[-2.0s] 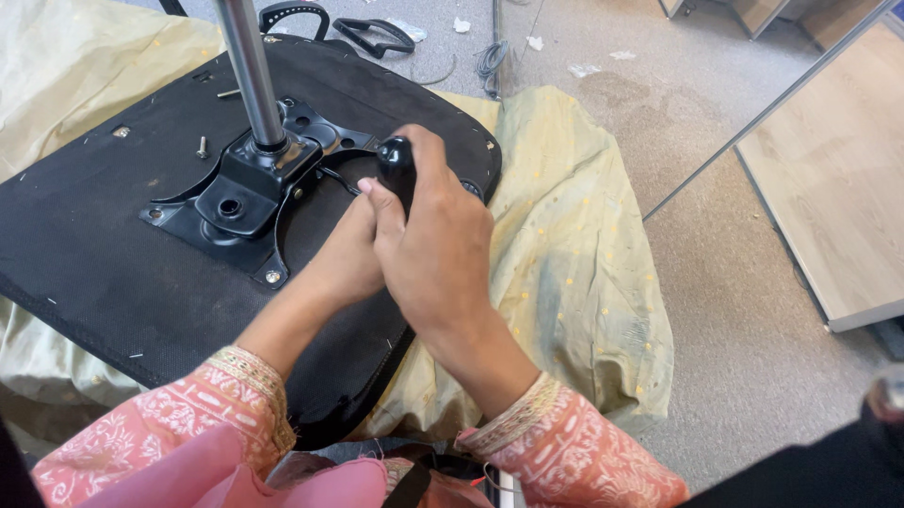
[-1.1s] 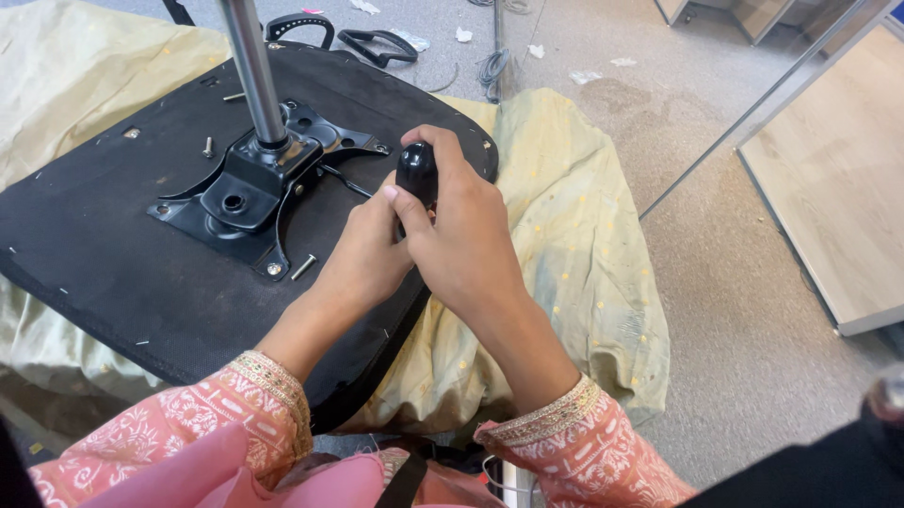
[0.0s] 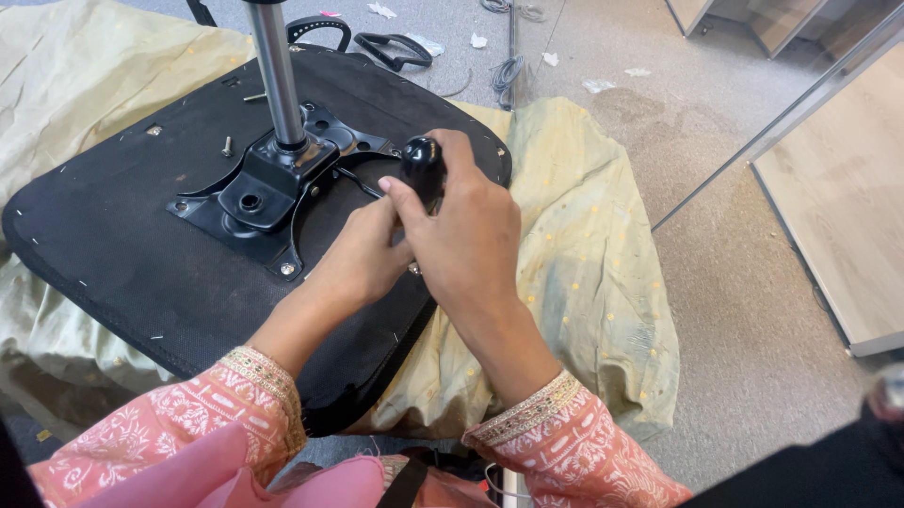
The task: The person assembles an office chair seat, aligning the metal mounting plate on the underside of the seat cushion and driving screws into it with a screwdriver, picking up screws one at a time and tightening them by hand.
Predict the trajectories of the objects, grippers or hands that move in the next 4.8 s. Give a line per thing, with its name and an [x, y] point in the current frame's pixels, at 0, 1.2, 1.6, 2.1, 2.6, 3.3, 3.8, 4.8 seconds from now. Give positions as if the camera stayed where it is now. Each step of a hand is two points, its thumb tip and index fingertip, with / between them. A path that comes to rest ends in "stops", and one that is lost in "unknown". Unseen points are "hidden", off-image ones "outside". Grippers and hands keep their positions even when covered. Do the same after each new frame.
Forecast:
black-handled screwdriver: [422, 174] [471, 198] [474, 199] [531, 215] [540, 275] [505, 262] [489, 261] [481, 248]
black office chair seat with mounting plate: [257, 219] [257, 219] [257, 219] [257, 219] [266, 224] [276, 226] [327, 197] [338, 191]
left hand: [422, 240]/[410, 225] [295, 270]/[291, 263] [300, 270]/[292, 264] [268, 272]/[251, 259] [203, 329]/[128, 344] [232, 337]/[214, 346] [190, 290]/[192, 296] [154, 257]/[150, 271]
right hand: [385, 178]/[430, 140] [451, 187]/[481, 150] [454, 187]/[488, 150] [578, 181]/[590, 193] [540, 202]/[547, 202] [481, 195]/[489, 207] [462, 207]/[476, 223] [446, 231]/[453, 247]

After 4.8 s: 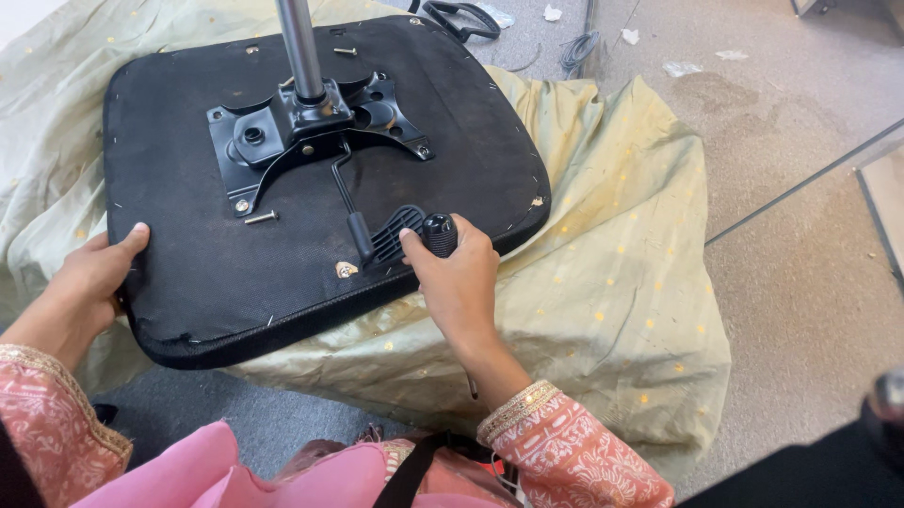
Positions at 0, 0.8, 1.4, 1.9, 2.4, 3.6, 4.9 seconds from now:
black-handled screwdriver: [445, 251] [505, 273] [512, 263] [506, 239] [500, 189] [470, 137] [504, 124]
black office chair seat with mounting plate: [314, 176] [271, 187] [274, 182] [274, 171] [286, 174] stops
silver screw: [260, 217] [228, 221] [205, 224] [226, 233] [201, 211] [393, 194] [420, 229]
left hand: [143, 226]/[144, 239] [238, 235]/[242, 224] [207, 227]/[204, 214] [231, 240]/[217, 239] [191, 220]/[190, 211] [378, 199]/[389, 194] [412, 231]/[419, 230]
right hand: [407, 229]/[416, 247] [475, 206]/[486, 220] [483, 194]/[493, 207] [490, 168]/[498, 168] [500, 142]/[507, 120] [464, 107]/[480, 80] [490, 95]/[519, 74]

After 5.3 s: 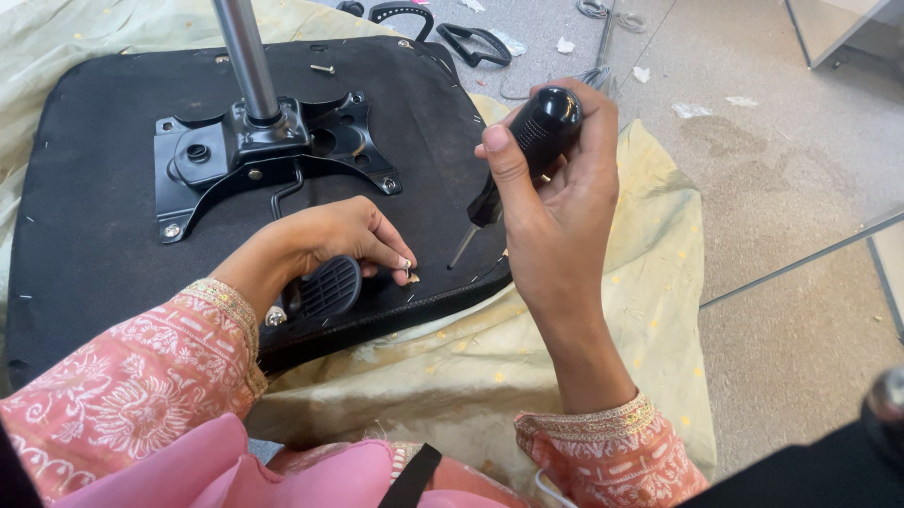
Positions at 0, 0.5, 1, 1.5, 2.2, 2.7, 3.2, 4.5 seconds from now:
black-handled screwdriver: [511, 169] [472, 135] [435, 152] [432, 153] [420, 153] [418, 144] [392, 141] [406, 141]
left hand: [403, 269]/[411, 267] [399, 264]/[408, 265] [399, 266]/[406, 269] [399, 265]/[408, 268] [393, 255]/[404, 257] [415, 222]/[423, 178] [400, 189]/[411, 153] [406, 188]/[384, 151]
right hand: [489, 131]/[532, 106] [441, 93]/[492, 56] [405, 126]/[448, 83] [383, 117]/[441, 29] [364, 143]/[439, 63] [352, 132]/[422, 47] [372, 135]/[355, 19] [355, 131]/[415, 55]

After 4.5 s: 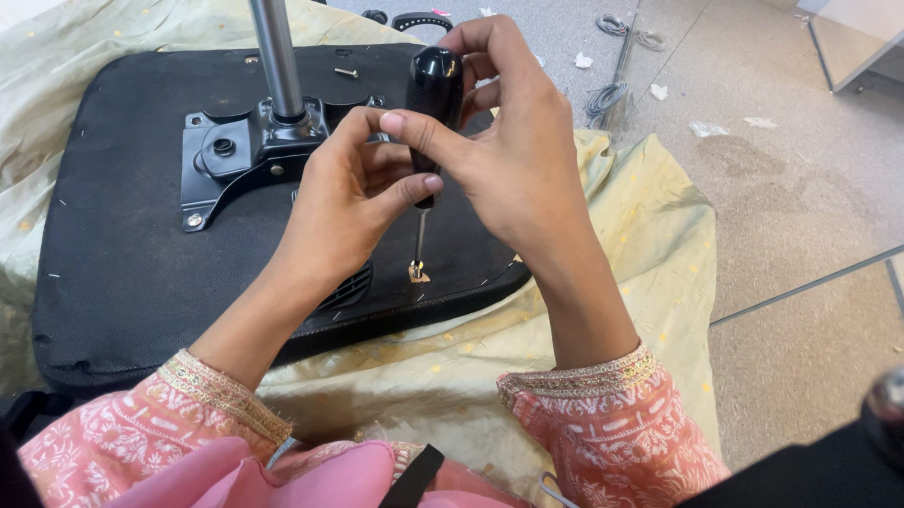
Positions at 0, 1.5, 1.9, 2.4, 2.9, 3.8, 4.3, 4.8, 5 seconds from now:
left hand: [428, 181]/[408, 145] [433, 188]/[428, 154] [416, 170]/[419, 137] [419, 171]/[410, 123] [431, 185]/[429, 147] [411, 173]/[398, 115] [436, 187]/[428, 155] [419, 173]/[425, 139] [432, 185]/[430, 153]
right hand: [386, 122]/[445, 52] [403, 136]/[423, 78] [427, 130]/[428, 60] [413, 109]/[431, 47] [393, 134]/[436, 83] [428, 126]/[422, 55] [402, 143]/[437, 86] [426, 129]/[428, 45] [408, 143]/[418, 88]

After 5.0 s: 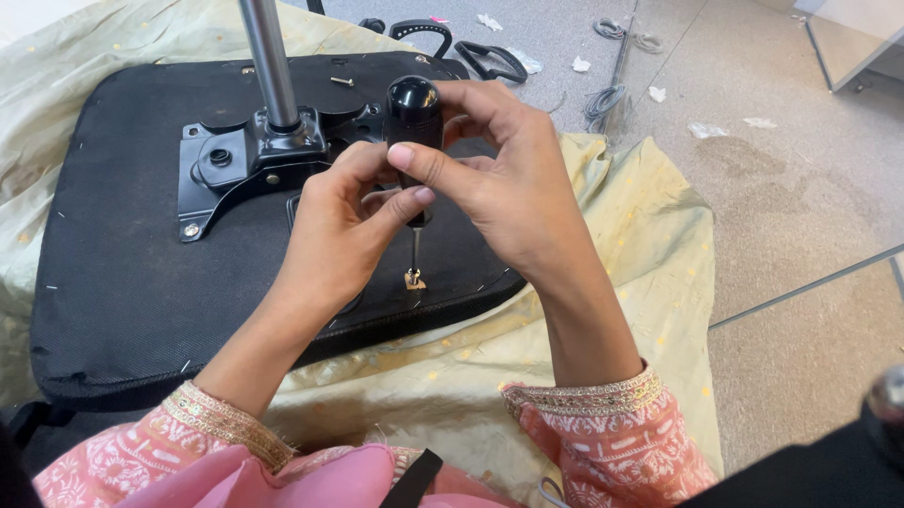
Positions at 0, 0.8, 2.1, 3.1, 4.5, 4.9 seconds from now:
black-handled screwdriver: [415, 155] [428, 156] stops
right hand: [401, 156]/[411, 102] [394, 158]/[429, 99] [414, 153]/[430, 95] [401, 161]/[432, 89] [405, 164]/[439, 105] [423, 164]/[435, 108]

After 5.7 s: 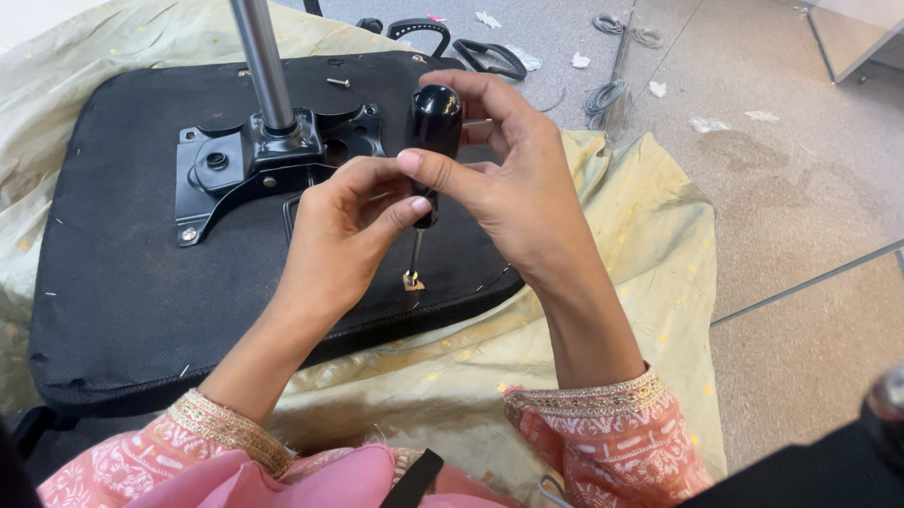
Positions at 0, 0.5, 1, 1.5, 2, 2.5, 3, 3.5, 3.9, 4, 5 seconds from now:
left hand: [421, 206]/[418, 178] [406, 184]/[407, 149] [405, 184]/[407, 154] [421, 202]/[424, 181] [414, 197]/[420, 173] [405, 183]/[409, 161] [422, 200]/[424, 170] [420, 201]/[404, 150] [420, 191]/[396, 159] [419, 192]/[398, 156] [427, 200]/[421, 164]
right hand: [405, 165]/[426, 82] [421, 149]/[427, 58] [422, 153]/[427, 75] [396, 160]/[433, 105] [418, 160]/[424, 94] [428, 142]/[421, 86] [404, 152]/[439, 102] [411, 158]/[417, 102] [410, 151]/[427, 81] [420, 151]/[418, 81] [397, 160]/[420, 115]

